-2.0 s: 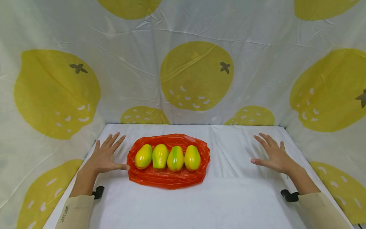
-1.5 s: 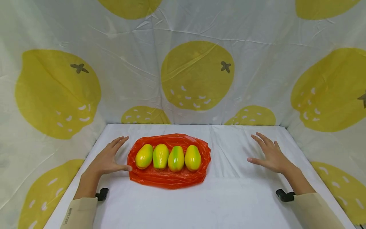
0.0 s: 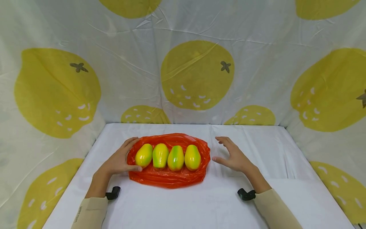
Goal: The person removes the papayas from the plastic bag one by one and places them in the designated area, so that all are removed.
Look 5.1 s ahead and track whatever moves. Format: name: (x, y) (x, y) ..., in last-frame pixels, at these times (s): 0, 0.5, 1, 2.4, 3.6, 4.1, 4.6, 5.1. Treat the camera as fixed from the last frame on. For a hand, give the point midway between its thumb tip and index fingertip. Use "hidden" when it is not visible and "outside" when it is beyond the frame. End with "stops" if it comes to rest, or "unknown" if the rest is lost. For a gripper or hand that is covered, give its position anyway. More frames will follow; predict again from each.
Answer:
yellow papaya: (192, 157) (192, 157) (192, 157) (193, 156) (194, 152) (199, 150) (203, 149) (210, 148)
right hand: (210, 149) (202, 152) (194, 153) (187, 156) (190, 152) (195, 149) (201, 149) (207, 148)

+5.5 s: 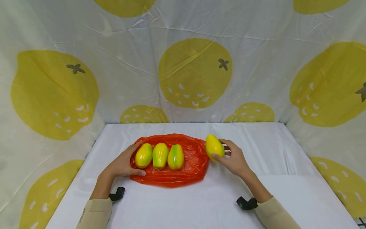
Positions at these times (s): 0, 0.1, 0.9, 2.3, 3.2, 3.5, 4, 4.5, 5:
yellow papaya: (214, 147) (216, 148) (223, 151) stops
right hand: (212, 147) (214, 148) (220, 151) (221, 152) (223, 150) (225, 150) (226, 147) (223, 145) (220, 143)

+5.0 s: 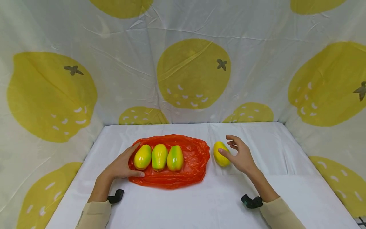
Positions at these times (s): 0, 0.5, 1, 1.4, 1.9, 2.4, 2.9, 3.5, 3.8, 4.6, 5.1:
right hand: (219, 143) (214, 142) (209, 142) (205, 143) (199, 144) (191, 145) (184, 147) (177, 150) (174, 153) (170, 156) (171, 157)

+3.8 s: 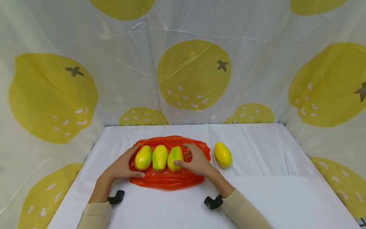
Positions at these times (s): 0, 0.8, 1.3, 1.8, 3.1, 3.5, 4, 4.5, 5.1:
yellow papaya with green stripe: (176, 159) (176, 159) (176, 159) (177, 158) (184, 155) (186, 154) (191, 153) (197, 150) (203, 149)
right hand: (175, 154) (171, 157) (171, 157) (173, 156) (180, 153) (182, 152) (187, 151) (193, 148) (199, 147)

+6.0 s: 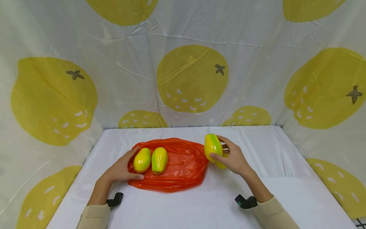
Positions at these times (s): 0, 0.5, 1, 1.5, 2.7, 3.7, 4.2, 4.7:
yellow papaya with green stripe: (213, 148) (220, 146) (227, 147) (234, 148) (238, 154) stops
right hand: (210, 145) (217, 145) (224, 145) (231, 146) (235, 150) stops

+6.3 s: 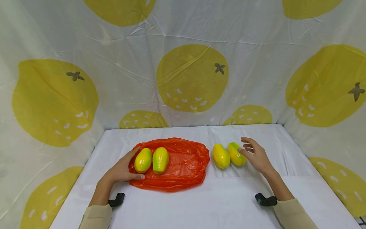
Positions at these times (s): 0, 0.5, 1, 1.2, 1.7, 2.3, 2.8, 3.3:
right hand: (237, 144) (233, 141) (226, 141) (223, 141) (216, 142) (204, 144) (195, 144) (189, 144)

